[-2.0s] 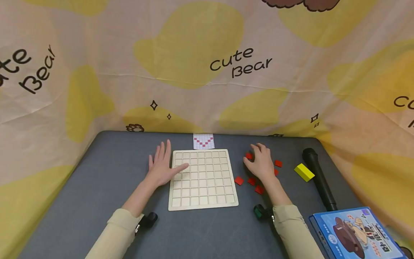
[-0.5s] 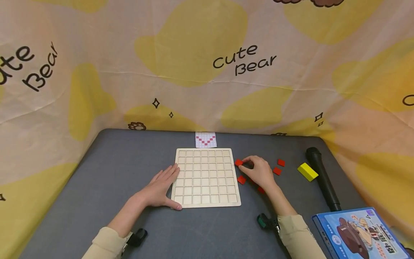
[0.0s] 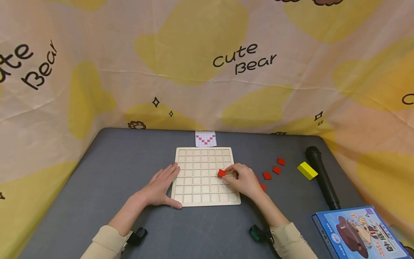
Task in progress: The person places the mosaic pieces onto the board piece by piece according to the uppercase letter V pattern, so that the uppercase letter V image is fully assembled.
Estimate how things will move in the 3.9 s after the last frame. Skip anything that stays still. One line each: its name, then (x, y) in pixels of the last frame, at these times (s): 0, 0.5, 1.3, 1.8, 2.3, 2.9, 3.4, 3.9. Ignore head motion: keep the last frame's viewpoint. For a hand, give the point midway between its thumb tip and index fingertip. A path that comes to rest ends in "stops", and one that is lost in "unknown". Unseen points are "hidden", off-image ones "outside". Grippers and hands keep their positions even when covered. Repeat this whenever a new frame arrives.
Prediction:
red square mosaic tile: (221, 173) (207, 186) (205, 189) stops
right hand: (222, 176) (208, 188) (206, 190) (220, 184) (240, 179) (243, 181) (242, 180) (239, 178)

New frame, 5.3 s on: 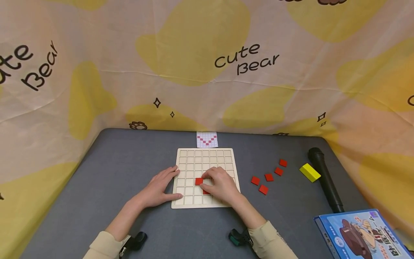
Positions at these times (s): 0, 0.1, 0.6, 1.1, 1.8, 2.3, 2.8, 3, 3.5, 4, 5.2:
red square mosaic tile: (256, 181) (256, 181) (256, 181) (256, 181) (256, 180) (252, 179) (251, 178) (250, 177) (243, 174) (217, 175) (191, 173)
right hand: (199, 182) (199, 182) (199, 182) (221, 177) (253, 181) (252, 181) (250, 180) (250, 179) (240, 176) (216, 176) (189, 174)

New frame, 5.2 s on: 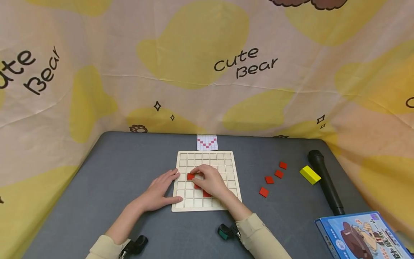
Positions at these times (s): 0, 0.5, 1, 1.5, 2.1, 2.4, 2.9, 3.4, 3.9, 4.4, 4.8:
red square mosaic tile: (269, 180) (269, 180) (269, 180) (267, 179) (265, 177) (264, 176) (262, 176) (256, 174) (240, 171) (221, 171) (207, 171)
right hand: (189, 176) (192, 176) (217, 175) (251, 176) (262, 178) (262, 177) (262, 177) (255, 174) (238, 171) (220, 171) (205, 171)

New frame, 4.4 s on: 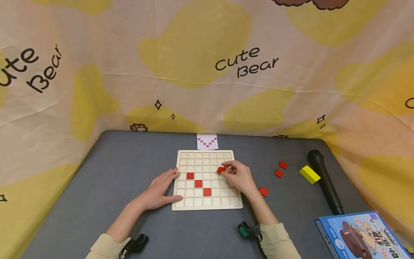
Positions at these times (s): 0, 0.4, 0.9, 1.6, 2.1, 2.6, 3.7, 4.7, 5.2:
red square mosaic tile: (221, 170) (207, 170) (192, 167) (184, 168) stops
right hand: (220, 170) (205, 170) (189, 167) (182, 167) (182, 168) (194, 168) (244, 181) (262, 192) (260, 191)

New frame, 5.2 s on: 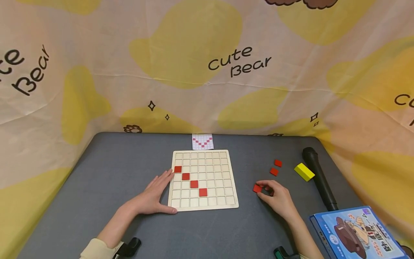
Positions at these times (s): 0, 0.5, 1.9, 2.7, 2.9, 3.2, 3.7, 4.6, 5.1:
red square mosaic tile: (257, 189) (248, 186) (211, 183) stops
red square mosaic tile: (274, 172) (274, 172) (274, 172) (274, 172) (274, 172) (274, 172) (274, 171) (271, 172) (259, 170)
right hand: (255, 189) (245, 187) (209, 183) (225, 178) (237, 172) (254, 168) (274, 170) (270, 172) (258, 170)

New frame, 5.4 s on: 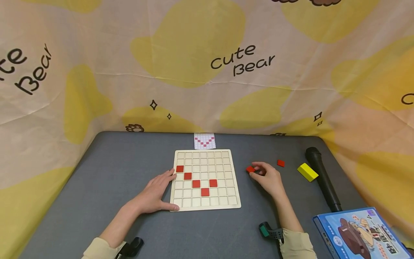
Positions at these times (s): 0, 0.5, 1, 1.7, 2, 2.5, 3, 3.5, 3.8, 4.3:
red square mosaic tile: (250, 169) (238, 170) (224, 172) (221, 174) stops
red square mosaic tile: (281, 163) (281, 163) (281, 163) (281, 163) (281, 163) (281, 163) (280, 163) (280, 163) (273, 165) (272, 165)
right hand: (249, 169) (236, 168) (222, 170) (219, 174) (220, 174) (229, 168) (261, 161) (275, 162) (271, 164) (272, 167)

